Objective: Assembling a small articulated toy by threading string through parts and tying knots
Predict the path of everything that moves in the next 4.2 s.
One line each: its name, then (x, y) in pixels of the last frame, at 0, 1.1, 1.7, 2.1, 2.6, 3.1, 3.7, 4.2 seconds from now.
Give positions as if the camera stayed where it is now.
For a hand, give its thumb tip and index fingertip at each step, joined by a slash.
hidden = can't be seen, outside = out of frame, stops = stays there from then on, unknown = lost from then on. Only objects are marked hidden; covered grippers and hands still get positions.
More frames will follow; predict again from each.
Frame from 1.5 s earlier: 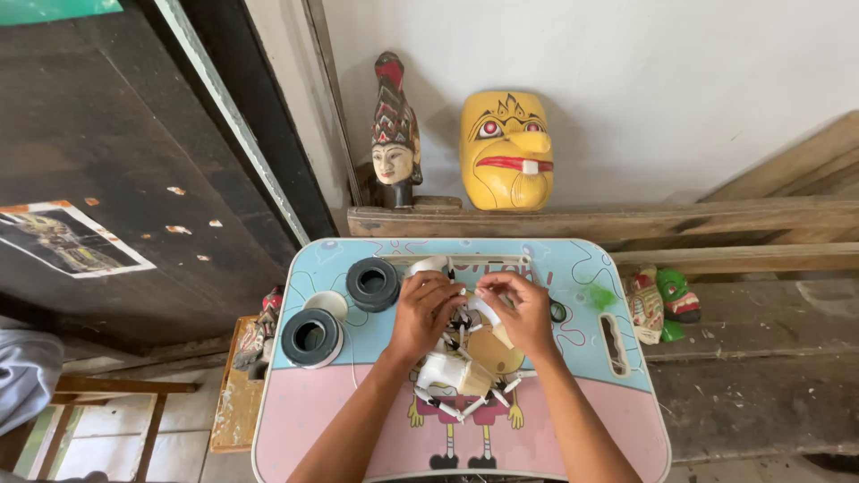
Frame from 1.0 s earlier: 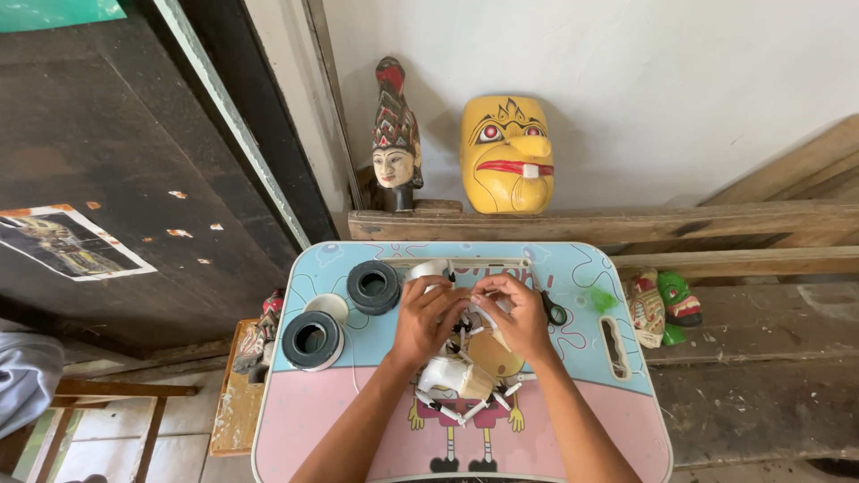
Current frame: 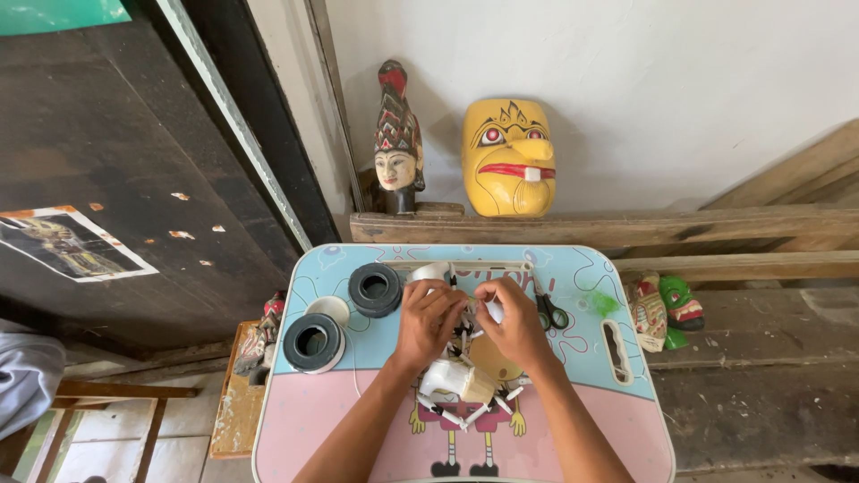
thin white string: (472, 299) (461, 325) (478, 294) (477, 299) (474, 300) (472, 300) (472, 294) (475, 309)
right hand: (480, 303)/(479, 295) (471, 317)/(466, 316) (500, 288)/(499, 286) (512, 290)/(494, 293) (493, 296)/(498, 285) (483, 314)/(481, 315) (479, 306)/(476, 301) (481, 304)/(476, 302)

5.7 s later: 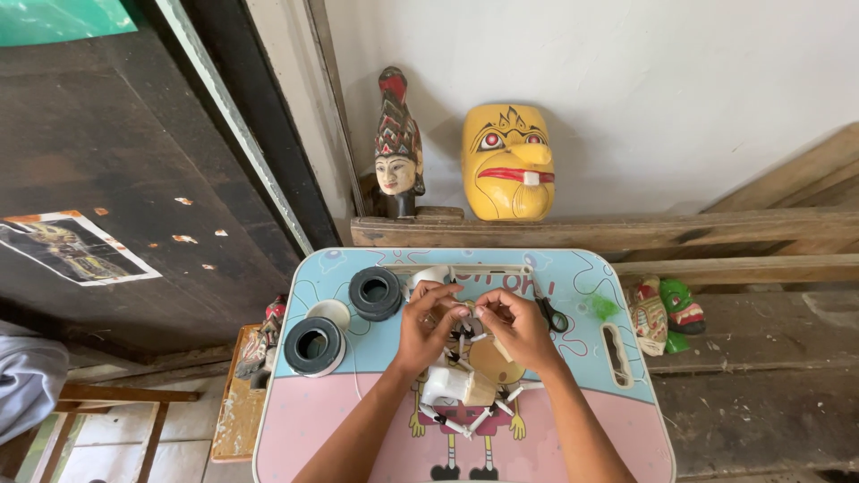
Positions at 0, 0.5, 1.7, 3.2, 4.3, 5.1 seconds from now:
left hand: (467, 309)/(463, 289) (461, 301)/(463, 299) (468, 310)/(469, 306) (455, 301)/(459, 296) (458, 301)/(461, 299) (450, 294)/(457, 294)

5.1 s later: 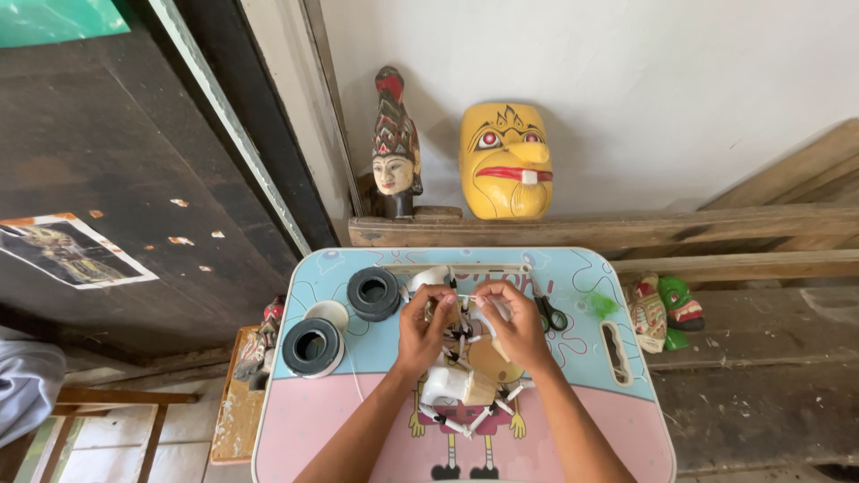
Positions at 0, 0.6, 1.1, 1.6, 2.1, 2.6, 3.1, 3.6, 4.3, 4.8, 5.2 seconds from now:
left hand: (450, 293)/(457, 294) (444, 293)/(449, 294) (459, 300)/(462, 301) stops

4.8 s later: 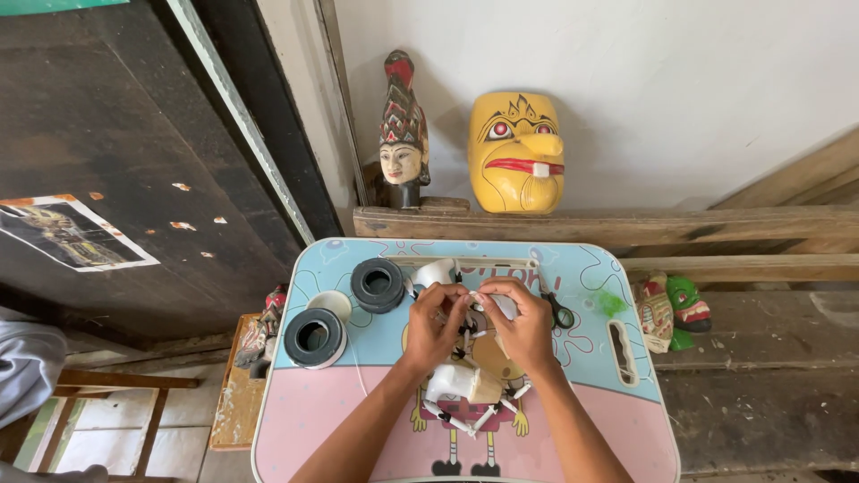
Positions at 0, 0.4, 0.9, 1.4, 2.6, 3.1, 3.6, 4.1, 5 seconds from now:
left hand: (467, 296)/(469, 295) (469, 295)/(469, 303) (473, 301)/(473, 300) (468, 301)/(469, 304) (448, 287)/(455, 287) (461, 294)/(462, 296) (467, 299)/(467, 301) (460, 297)/(458, 287) (470, 298)/(471, 296)

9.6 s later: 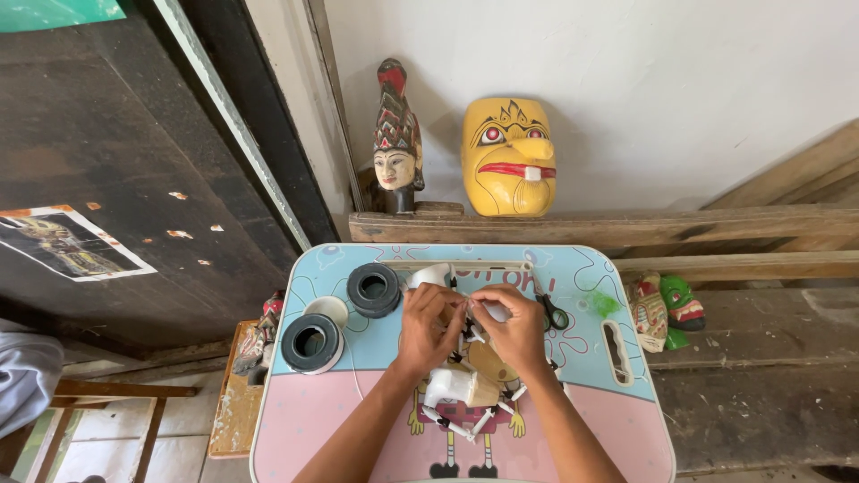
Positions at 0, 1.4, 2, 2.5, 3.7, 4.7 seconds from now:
thin white string: (467, 301) (472, 298) (469, 297) (466, 300) (460, 295) (471, 277)
left hand: (464, 302)/(466, 306) (468, 306)/(468, 300) (465, 300)/(465, 299) (460, 297)/(460, 301) (487, 348)/(448, 347) (462, 315)/(467, 325)
right hand: (475, 302)/(471, 295) (475, 301)/(470, 300) (474, 303)/(468, 299) (474, 306)/(463, 298) (475, 307)/(467, 306) (490, 291)/(481, 288)

